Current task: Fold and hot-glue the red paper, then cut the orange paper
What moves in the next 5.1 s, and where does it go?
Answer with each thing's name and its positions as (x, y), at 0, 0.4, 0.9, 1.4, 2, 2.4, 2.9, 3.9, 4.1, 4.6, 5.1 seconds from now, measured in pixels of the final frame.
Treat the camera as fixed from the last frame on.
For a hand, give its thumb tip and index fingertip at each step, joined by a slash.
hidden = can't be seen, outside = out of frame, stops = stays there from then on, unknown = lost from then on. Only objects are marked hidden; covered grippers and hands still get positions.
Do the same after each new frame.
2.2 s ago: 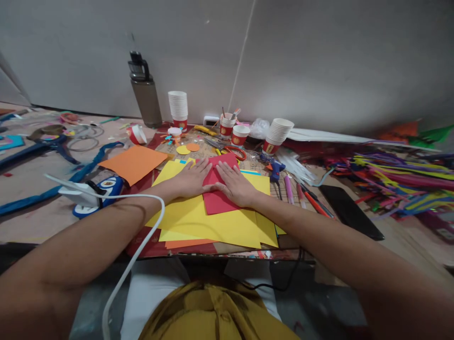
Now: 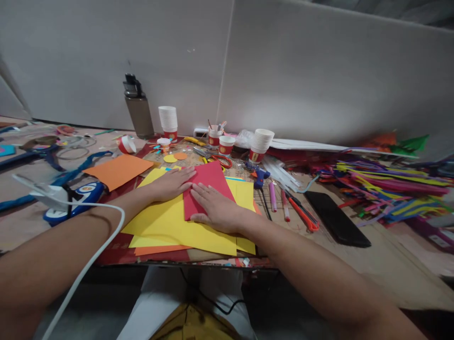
left hand: (192, 184)/(197, 173) (192, 184)/(197, 173) (192, 184)/(197, 173) (192, 184)/(197, 173) (197, 198)/(199, 176) (200, 212)/(209, 186) (198, 202)/(207, 190) (196, 220)/(213, 196) (195, 221)/(212, 195) unknown
right hand: (187, 222)/(190, 191) (186, 220)/(189, 191) (188, 220)/(190, 191) (187, 219)/(189, 191) (202, 205)/(207, 182) (217, 223)/(206, 192) (215, 214)/(207, 200) stops

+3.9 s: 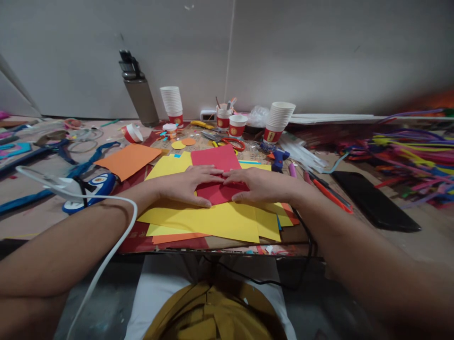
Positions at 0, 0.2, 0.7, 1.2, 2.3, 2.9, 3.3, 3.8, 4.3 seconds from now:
blue hot glue gun: (277, 156) (277, 156) (277, 156) (277, 156) (277, 156) (278, 152) (280, 142) (285, 123) (250, 153)
right hand: (233, 200)/(221, 186) (232, 201)/(221, 185) (231, 201)/(221, 186) (230, 198)/(221, 186) (236, 176)/(235, 177) (270, 160)/(283, 155) unknown

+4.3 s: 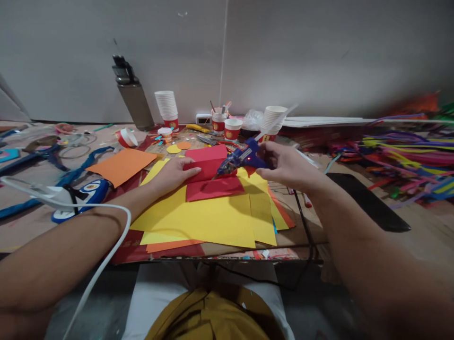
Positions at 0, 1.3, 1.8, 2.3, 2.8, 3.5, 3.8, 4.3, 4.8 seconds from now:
blue hot glue gun: (245, 157) (254, 163) (251, 165) (242, 167) (252, 165) (254, 166) (233, 169) (226, 171) (211, 173)
right hand: (257, 171)/(251, 158) (262, 174)/(263, 174) (262, 176)/(253, 170) (250, 179)/(244, 172) (261, 177)/(255, 168) (259, 179)/(254, 172) (241, 183)/(238, 177) (232, 184)/(231, 178) (217, 186)/(216, 176)

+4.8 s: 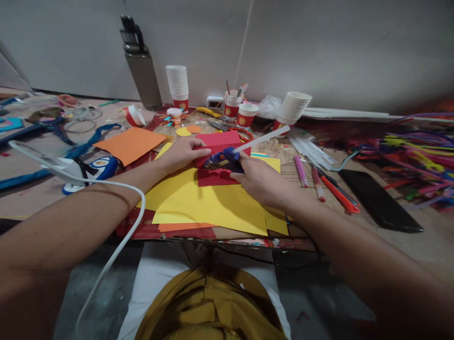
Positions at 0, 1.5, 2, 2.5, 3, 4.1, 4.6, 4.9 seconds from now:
red paper: (221, 158) (222, 157) (222, 158) (222, 157) (223, 169) (222, 156) stops
blue hot glue gun: (227, 159) (238, 159) (229, 160) (244, 159) (251, 162) (235, 160) (263, 154) (266, 155)
left hand: (212, 151)/(208, 157) (212, 152)/(206, 158) (212, 153)/(207, 157) (215, 152)/(211, 156) (290, 148)/(284, 146) (210, 156)/(201, 159) (213, 157)/(210, 156) (214, 158)/(210, 157)
right hand: (230, 173)/(229, 163) (242, 174)/(243, 169) (232, 171)/(232, 169) (245, 169)/(245, 167) (246, 171)/(243, 165) (236, 171)/(239, 167) (263, 167)/(269, 169) (265, 167)/(269, 169)

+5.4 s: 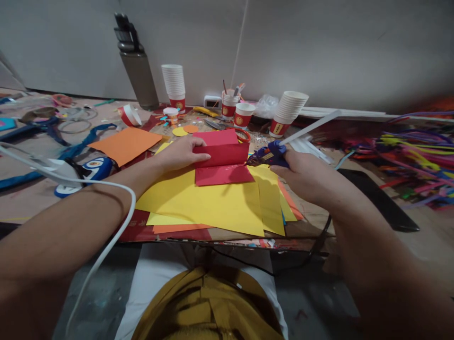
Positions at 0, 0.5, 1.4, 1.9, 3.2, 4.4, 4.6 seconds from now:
blue hot glue gun: (272, 154) (273, 155) (244, 159) (240, 157) (252, 157) (259, 157) (239, 158)
right hand: (271, 166)/(276, 167) (272, 167)/(278, 169) (246, 169)/(250, 171) (244, 168)/(250, 170) (253, 169)/(260, 171) (261, 169)/(267, 171) (243, 169)/(249, 172)

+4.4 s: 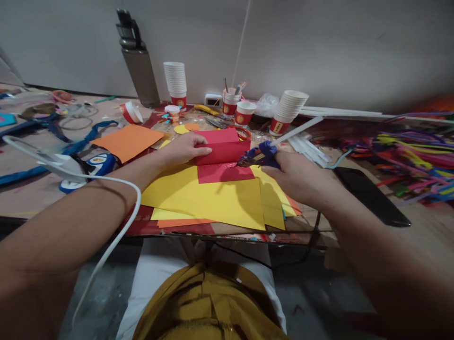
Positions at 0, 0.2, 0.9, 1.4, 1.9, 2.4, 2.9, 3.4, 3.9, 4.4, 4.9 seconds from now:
blue hot glue gun: (261, 154) (242, 155) (224, 156) (230, 155) (262, 159) (303, 151) (297, 134) (280, 136) (291, 143) stops
left hand: (212, 152)/(204, 155) (212, 152)/(205, 156) (212, 152)/(203, 155) (213, 152)/(202, 155) (214, 159)/(208, 161) (211, 165)/(214, 167) (218, 167)/(215, 167) (221, 174)/(218, 166) (224, 179)/(220, 150) (215, 184)/(213, 147) (227, 170)/(230, 152)
right hand: (263, 166)/(268, 169) (245, 166)/(251, 169) (228, 167)/(232, 166) (235, 167)/(240, 168) (261, 169)/(263, 174) (296, 159)/(303, 165) (287, 137)/(291, 135) (274, 136)/(275, 136) (218, 187)/(220, 159) (229, 194)/(228, 164) (210, 156)/(213, 136)

